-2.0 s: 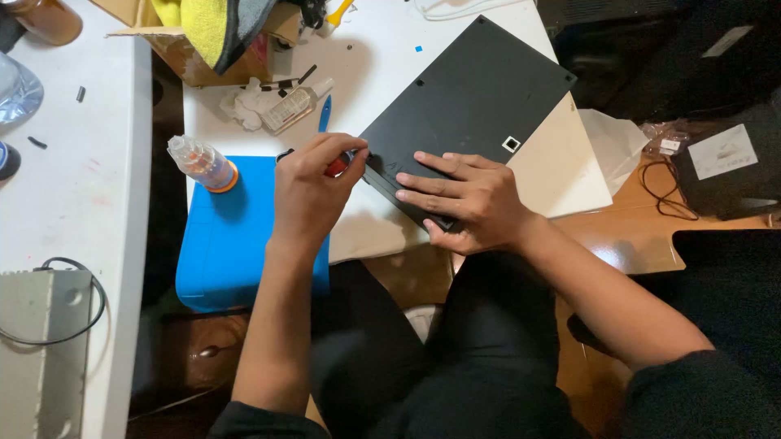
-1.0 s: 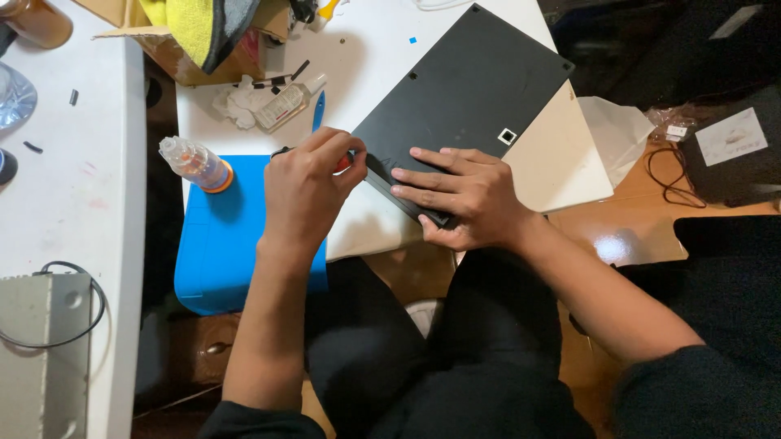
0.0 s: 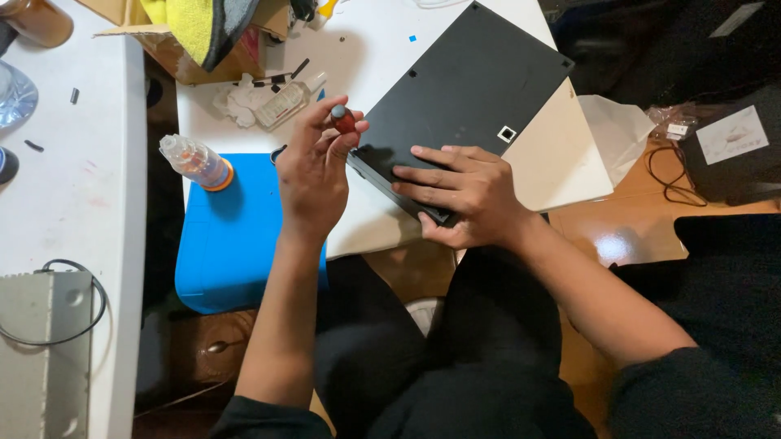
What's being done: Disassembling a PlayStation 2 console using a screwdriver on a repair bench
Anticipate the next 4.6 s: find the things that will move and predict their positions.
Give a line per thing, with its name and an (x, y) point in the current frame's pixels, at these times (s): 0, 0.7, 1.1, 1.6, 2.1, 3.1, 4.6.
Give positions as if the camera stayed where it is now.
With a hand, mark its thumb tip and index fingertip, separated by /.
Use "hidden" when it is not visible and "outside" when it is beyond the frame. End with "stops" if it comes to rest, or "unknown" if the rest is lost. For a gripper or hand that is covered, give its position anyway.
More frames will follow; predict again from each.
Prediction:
red-handled screwdriver: (345, 124) (344, 129) (353, 137) (349, 136) (350, 128) (352, 134) (290, 188)
left hand: (349, 131)/(341, 98) (347, 134)/(339, 104) (362, 141)/(359, 117) (342, 133)/(344, 103) (359, 135)/(347, 101) (376, 131)/(368, 101) (395, 144)/(334, 124)
right hand: (415, 211)/(393, 191) (415, 209)/(394, 190) (415, 210)/(393, 190) (414, 211)/(395, 191) (415, 211)/(394, 192) (413, 210)/(394, 192) (445, 136)/(519, 111)

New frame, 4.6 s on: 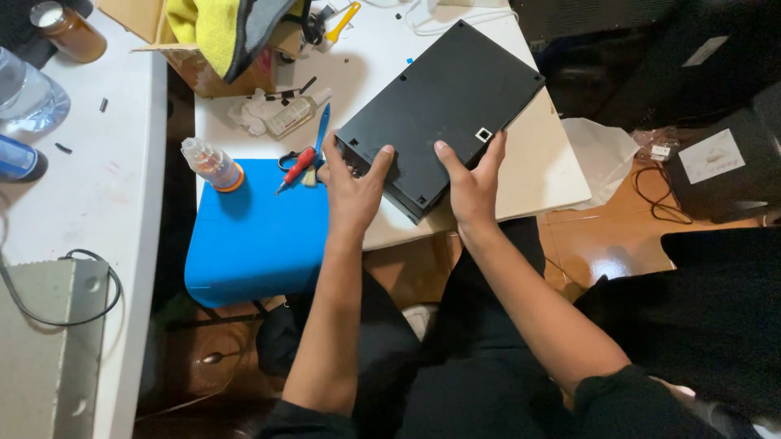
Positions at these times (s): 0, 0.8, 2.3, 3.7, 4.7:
black PlayStation 2 console: (439, 117) (362, 88) (378, 99) (414, 122) (425, 113)
left hand: (388, 149)/(335, 132) (378, 145)/(327, 110) (395, 166)/(364, 152) (385, 205)/(365, 200) (373, 82)/(352, 61)
right hand: (434, 144)/(500, 124) (449, 99)/(426, 93) (428, 120)/(420, 123) (423, 156)/(427, 171) (380, 202)/(400, 167)

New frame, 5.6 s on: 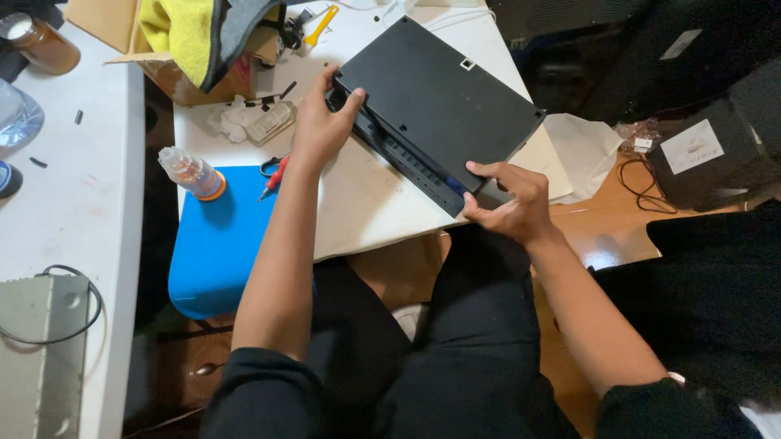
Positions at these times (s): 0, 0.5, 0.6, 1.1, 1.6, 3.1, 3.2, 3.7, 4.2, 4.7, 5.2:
black PlayStation 2 console: (433, 116) (441, 109) (438, 107) (418, 108) stops
red-handled screwdriver: (276, 177) (276, 177) (276, 177) (276, 177) (276, 177) (276, 177) (276, 177) (276, 177) (276, 177) (277, 170) (308, 134)
small metal screw: hidden hidden hidden hidden (411, 188) hidden hidden (356, 156) (355, 157) (354, 158) hidden
left hand: (360, 91)/(340, 68) (369, 143)/(343, 109) (372, 151)/(346, 121) (356, 183)/(349, 168) (416, 201)/(411, 192) (351, 156)/(352, 152) (351, 156)/(353, 153) (348, 168)/(354, 157) (242, 191)/(243, 177) (284, 179)/(275, 167) (319, 139)/(316, 127)
right hand: (471, 192)/(471, 167) (524, 161)/(516, 133) (531, 152)/(523, 121) (501, 133)/(491, 111) (426, 166)/(403, 140) (374, 170)/(372, 161) (369, 173)/(366, 153) (365, 180)/(358, 153) (364, 177)/(353, 155) (364, 174)/(360, 147) (362, 178)/(362, 155)

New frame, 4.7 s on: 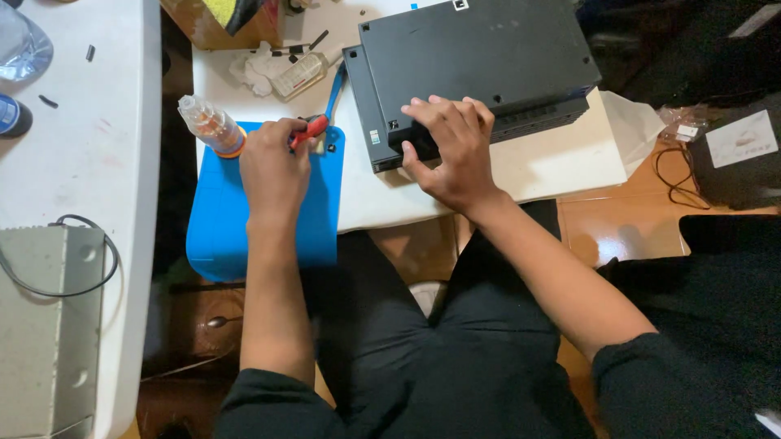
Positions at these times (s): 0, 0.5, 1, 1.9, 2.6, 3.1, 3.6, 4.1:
red-handled screwdriver: (310, 132) (367, 93) (393, 92) (393, 99) (382, 105) (387, 114) (379, 111) (379, 114)
left hand: (311, 141)/(303, 127) (362, 100)/(358, 84) (381, 105)/(361, 56) (391, 108)/(379, 71) (383, 113)/(369, 94) (398, 117)/(392, 97) (402, 120)/(371, 96) (408, 117)/(376, 102)
right hand: (402, 143)/(401, 112) (401, 148)/(403, 121) stops

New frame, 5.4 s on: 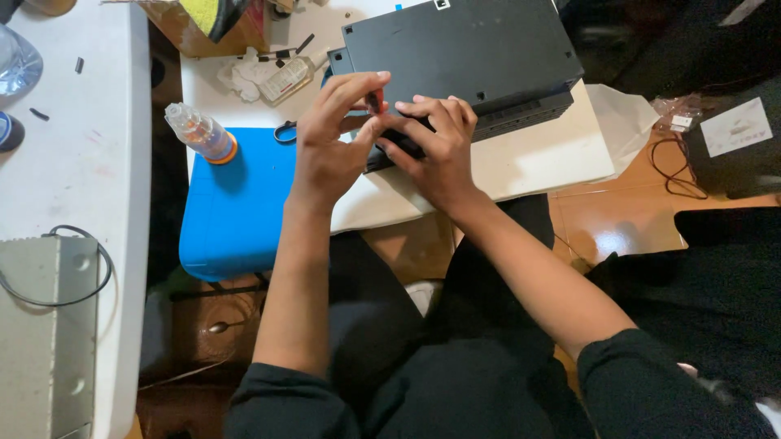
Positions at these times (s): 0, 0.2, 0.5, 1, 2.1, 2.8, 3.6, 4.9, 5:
red-handled screwdriver: (377, 101) (384, 103) (368, 99) (379, 97) (335, 91) (328, 103) (351, 87) (376, 109) (380, 102)
left hand: (382, 116)/(386, 78) (384, 115)/(392, 80) (377, 112)/(375, 72) (398, 101)/(380, 69) (359, 95)/(320, 65) (345, 108)/(309, 77) (372, 102)/(341, 58) (378, 113)/(397, 88) (385, 112)/(398, 79)
right hand: (380, 137)/(388, 120) (381, 137)/(401, 123) (382, 136)/(395, 119) (384, 138)/(390, 124) (381, 122)/(383, 124) (378, 122)/(383, 122) (396, 121)/(386, 121) (388, 128)/(406, 125) (388, 128)/(408, 125)

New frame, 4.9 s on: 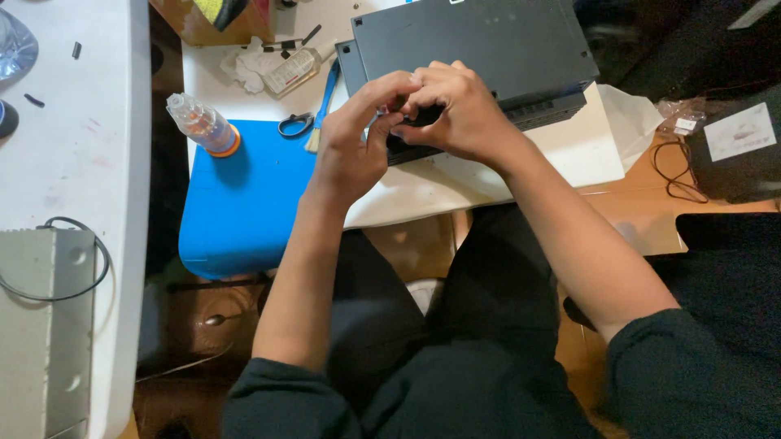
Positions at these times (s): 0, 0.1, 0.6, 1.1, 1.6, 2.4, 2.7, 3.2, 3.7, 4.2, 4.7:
red-handled screwdriver: (388, 107) (393, 100) (381, 111) (385, 92) (395, 89) (389, 89) (409, 93) (389, 96) (324, 83) (350, 96) (373, 117)
left hand: (390, 111)/(412, 87) (397, 111)/(413, 76) (380, 111)/(393, 99) (397, 108)/(379, 88) (397, 107)/(398, 90) (402, 117)/(399, 83) (387, 114)/(402, 105) (390, 120)/(393, 119) (346, 97)/(343, 78) (372, 110)/(366, 90) (379, 132)/(363, 100)
right hand: (397, 127)/(417, 124) (397, 127)/(419, 123) (393, 129)/(407, 123) (390, 103)/(366, 62) (379, 111)/(383, 74) (383, 93)/(360, 71) (379, 112)/(398, 86) (375, 110)/(391, 87) (395, 84)/(389, 78) (395, 143)/(387, 101) (391, 138)/(387, 105)

